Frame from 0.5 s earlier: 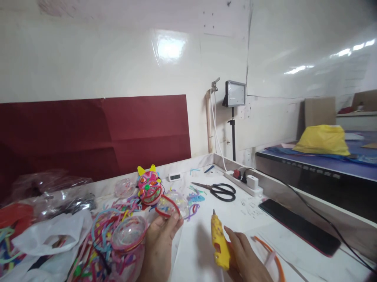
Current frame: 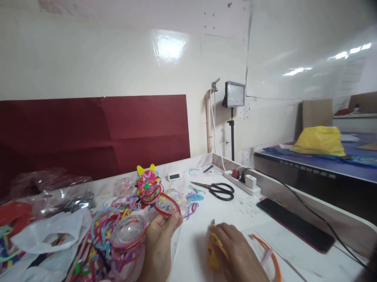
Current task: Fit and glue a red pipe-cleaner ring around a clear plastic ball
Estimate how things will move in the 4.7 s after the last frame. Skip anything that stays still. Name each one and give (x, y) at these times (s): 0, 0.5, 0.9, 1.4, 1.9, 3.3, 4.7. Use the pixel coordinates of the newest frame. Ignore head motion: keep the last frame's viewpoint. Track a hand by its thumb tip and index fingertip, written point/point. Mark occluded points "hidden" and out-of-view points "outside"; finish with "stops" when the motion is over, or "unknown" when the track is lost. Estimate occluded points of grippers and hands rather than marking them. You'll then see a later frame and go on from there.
yellow hot glue gun: (214, 249) (231, 261) stops
clear plastic ball with red pipe-cleaner ring: (169, 206) (171, 205) (169, 204) (161, 202) (161, 207) (169, 215) (166, 223)
left hand: (181, 212)/(177, 210) (185, 214)/(183, 208) (186, 214)/(181, 208) (179, 212)/(174, 206) (183, 217)/(175, 211) (149, 228)/(154, 228) (153, 238)/(151, 240)
right hand: (218, 243)/(207, 235) (186, 209)/(186, 216) (183, 209)/(190, 212) (178, 203)/(187, 200) (180, 209)/(187, 204) (187, 212)/(189, 208) (182, 218)/(187, 212)

